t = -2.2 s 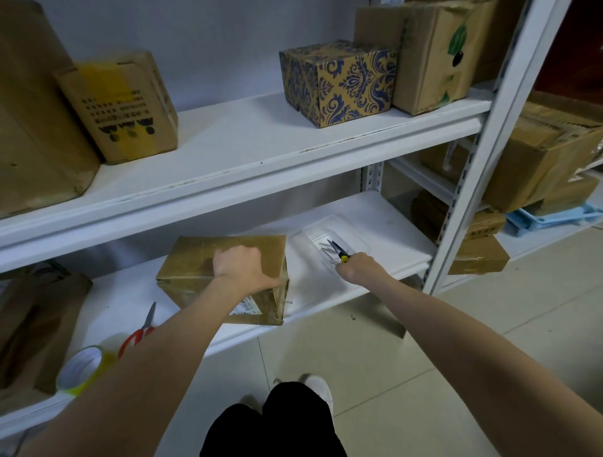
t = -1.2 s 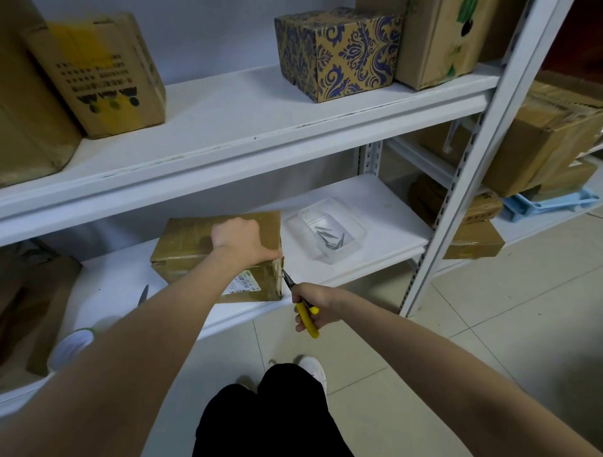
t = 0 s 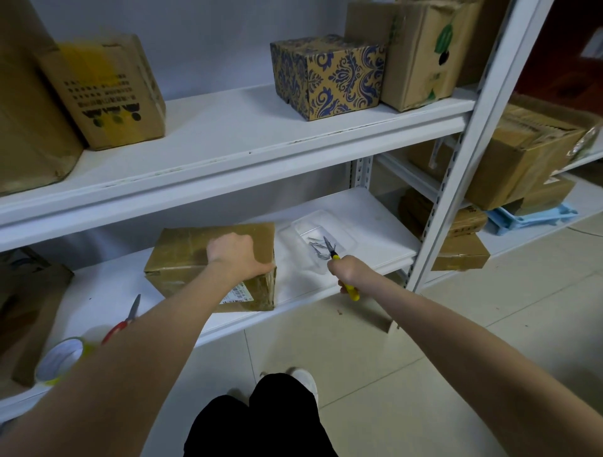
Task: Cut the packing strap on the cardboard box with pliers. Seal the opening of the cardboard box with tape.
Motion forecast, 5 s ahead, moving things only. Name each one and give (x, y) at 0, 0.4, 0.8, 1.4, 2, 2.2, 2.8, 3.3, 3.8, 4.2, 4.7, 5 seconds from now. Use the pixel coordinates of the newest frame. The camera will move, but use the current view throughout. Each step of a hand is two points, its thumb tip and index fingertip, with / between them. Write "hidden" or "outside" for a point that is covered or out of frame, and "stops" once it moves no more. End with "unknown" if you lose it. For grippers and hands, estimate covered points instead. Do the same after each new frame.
small brown cardboard box: (213, 266) (212, 265) (215, 266) (218, 270) (218, 279) (219, 276) (214, 272) stops
yellow-handled pliers: (339, 264) (338, 238) (328, 233) (326, 244) stops
yellow tape roll: (63, 361) (63, 361) (63, 361) (63, 361) (63, 361) (63, 361) (63, 361) (63, 361) (62, 358) (59, 350) (56, 351) (53, 352)
left hand: (279, 262)/(244, 260) (273, 261)/(244, 253) (270, 259)/(244, 242) (257, 282)/(238, 257) (221, 315)/(192, 267) (195, 310)/(184, 265) (141, 321)/(154, 292) (64, 372)/(68, 353) (76, 367)/(76, 364) (69, 356)/(77, 354) (47, 329)/(39, 335) (69, 320)/(43, 346)
right hand: (333, 267)/(335, 275) (335, 245)/(339, 252) (317, 241)/(344, 231) (275, 224)/(268, 231) (251, 263)/(257, 268) (240, 274)/(248, 280) (198, 272)/(195, 268) (113, 323)/(106, 318) (102, 339)/(101, 335) (107, 335)/(100, 342) (86, 323)/(77, 331) (99, 330)/(107, 328)

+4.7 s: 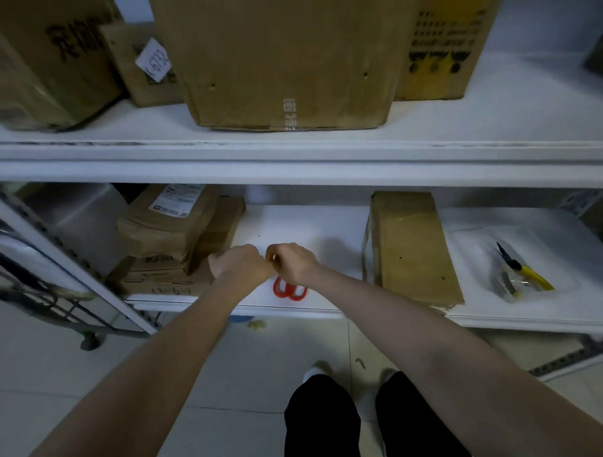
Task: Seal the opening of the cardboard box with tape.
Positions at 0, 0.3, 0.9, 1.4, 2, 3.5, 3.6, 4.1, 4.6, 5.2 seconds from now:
yellow tape roll: (264, 281) (280, 287) (360, 347) (376, 321) (383, 334) (395, 325) (391, 320) (414, 370) (479, 377) (453, 372)
left hand: (260, 258)/(254, 262) (296, 262)/(275, 279) (388, 309)/(386, 312) (401, 280)/(403, 287) (411, 292)/(415, 302) (439, 297)/(408, 291) (437, 294)/(400, 288) (433, 333)/(430, 333) (390, 293)/(383, 264) (397, 301)/(402, 262)
right hand: (280, 263)/(270, 267) (309, 279)/(310, 279) (417, 310)/(407, 287) (429, 268)/(434, 283) (441, 297)/(464, 322) (451, 259)/(450, 269) (444, 252)/(442, 262) (447, 297)/(457, 310) (454, 343)/(452, 346) (454, 334)/(446, 334)

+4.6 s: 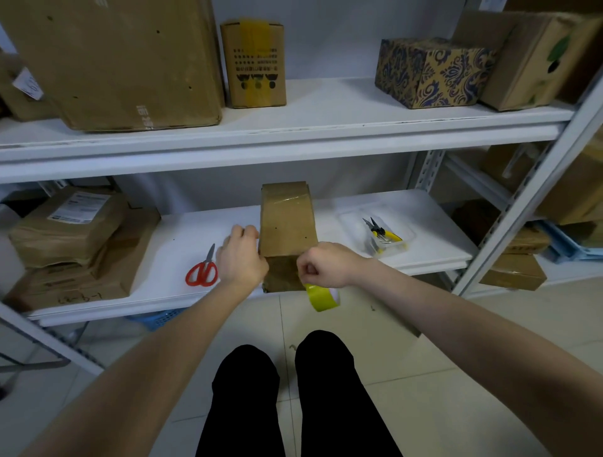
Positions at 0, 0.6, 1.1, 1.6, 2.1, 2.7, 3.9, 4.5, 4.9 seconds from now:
yellow tape roll: (322, 296) (308, 299) (302, 298) (280, 278) (255, 248) (247, 245) (251, 216) (252, 217) (256, 217)
left hand: (262, 252)/(256, 232) (275, 261)/(276, 231) (260, 261)/(266, 226) (299, 253)/(287, 252) (272, 225)/(277, 221) (270, 231)/(269, 231) (290, 228)/(288, 223) (297, 232)/(290, 222) (294, 224)/(291, 222)
right hand: (307, 277)/(306, 280) (309, 273)/(305, 275) (305, 268)/(302, 271) (282, 227)/(284, 229) (308, 218)/(310, 229) (309, 221)/(310, 233) (317, 243)/(313, 253) stops

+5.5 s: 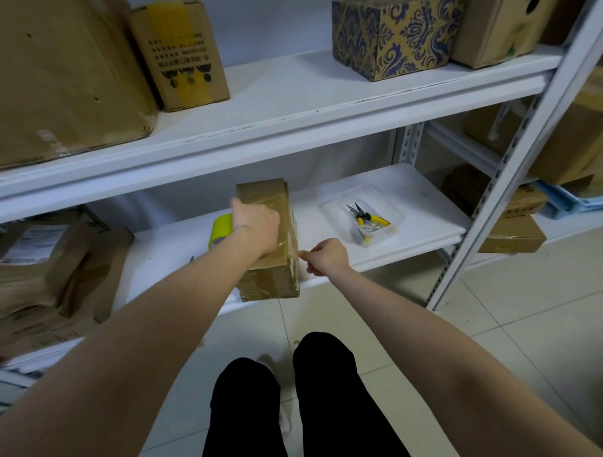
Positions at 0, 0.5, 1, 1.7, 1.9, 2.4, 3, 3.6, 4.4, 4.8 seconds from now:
yellow tape roll: (221, 231) (239, 238) (249, 238) (247, 241) (235, 246) (238, 243) (240, 244) (216, 252) (228, 246) (228, 246)
red-handled scissors: (181, 292) (181, 292) (181, 292) (181, 292) (181, 292) (181, 292) (181, 292) (181, 292) (182, 280) (169, 276)
left hand: (269, 233)/(261, 231) (263, 234)/(243, 227) (244, 248)/(237, 226) (230, 251)/(235, 238) (224, 251)/(228, 238) (230, 255)/(232, 233) (236, 254)/(224, 218) (210, 280)/(199, 233) (185, 293)/(176, 301) (172, 294)/(175, 304)
right hand: (296, 251)/(308, 263) (272, 250)/(291, 261) (286, 243)/(289, 250) (277, 238)/(291, 243) (270, 235)/(287, 241) (271, 225)/(287, 236) (263, 245)/(282, 244) (189, 215)/(185, 226) (197, 306)/(195, 306) (183, 291)/(171, 300)

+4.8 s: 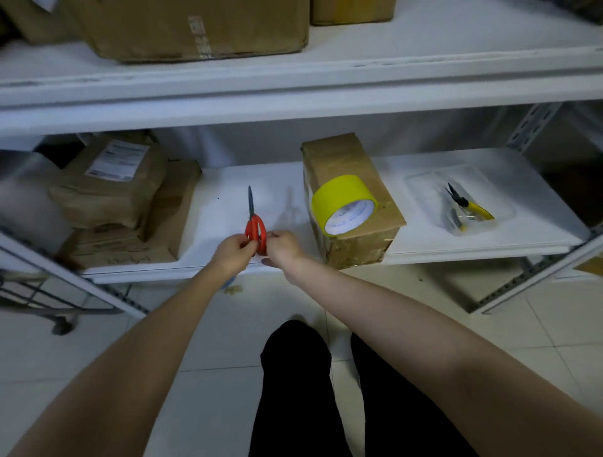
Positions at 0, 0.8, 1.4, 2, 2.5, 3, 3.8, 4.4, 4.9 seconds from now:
small brown cardboard box: (351, 200) (351, 200) (351, 200) (351, 200) (352, 212) (354, 212) (355, 213) (375, 223) (375, 223)
yellow tape roll: (343, 204) (343, 204) (343, 207) (327, 208) (331, 212) (281, 221) (287, 240) (294, 259) (302, 264)
red-handled scissors: (254, 224) (360, 171) (410, 203) (360, 180) (365, 179) (365, 179) (365, 179) (360, 179) (349, 177)
left hand: (252, 243)/(254, 254) (304, 209)/(302, 206) (375, 197)/(347, 197) (354, 200)/(341, 199) (364, 210)/(345, 205) (324, 214)/(304, 213) (327, 207)/(310, 222) (324, 229)/(306, 235) (322, 241)/(318, 244)
right hand: (267, 242)/(253, 249) (336, 185)/(369, 208) (411, 211)/(431, 208) (367, 188)/(372, 186) (360, 239)/(359, 228) (369, 227)/(363, 225) (375, 231)/(364, 219) (380, 200)/(368, 193) (354, 185)/(374, 184)

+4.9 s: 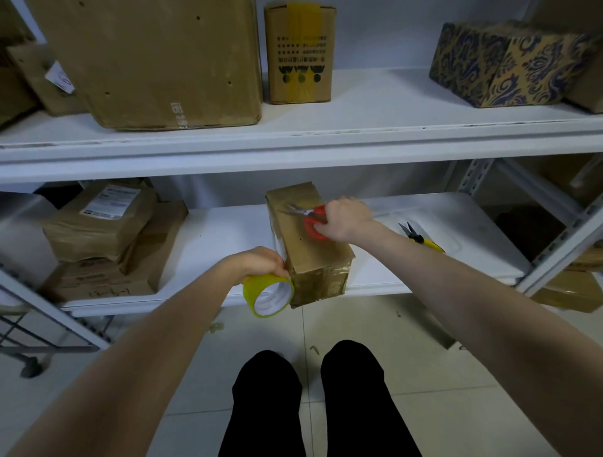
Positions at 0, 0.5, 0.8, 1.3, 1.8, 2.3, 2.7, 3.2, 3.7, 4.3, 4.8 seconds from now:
yellow tape roll: (269, 293) (269, 296) (293, 299) (295, 302) (286, 301) (260, 297) (268, 291) (266, 276) (277, 275) (283, 265) (274, 262)
red-handled scissors: (311, 217) (343, 302) (360, 302) (336, 303) (330, 300) (330, 303) (330, 305) (341, 287) (352, 235) (374, 144) (374, 109)
left hand: (285, 272)/(283, 274) (285, 269)/(286, 271) (304, 272)/(308, 276) (303, 272)/(304, 277) (300, 275)/(298, 274) (277, 269)/(268, 270) (283, 264)/(282, 265) (289, 257)/(291, 264) (299, 253)/(304, 260) (301, 237)/(305, 241) (289, 231)/(294, 235)
right hand: (312, 223)/(330, 223) (333, 290)/(348, 327) (341, 291)/(372, 322) (320, 288)/(340, 319) (313, 284)/(335, 312) (307, 286)/(334, 313) (309, 285)/(328, 320) (324, 294)/(344, 301) (350, 239)/(372, 238) (383, 171)/(398, 136) (387, 99)/(374, 97)

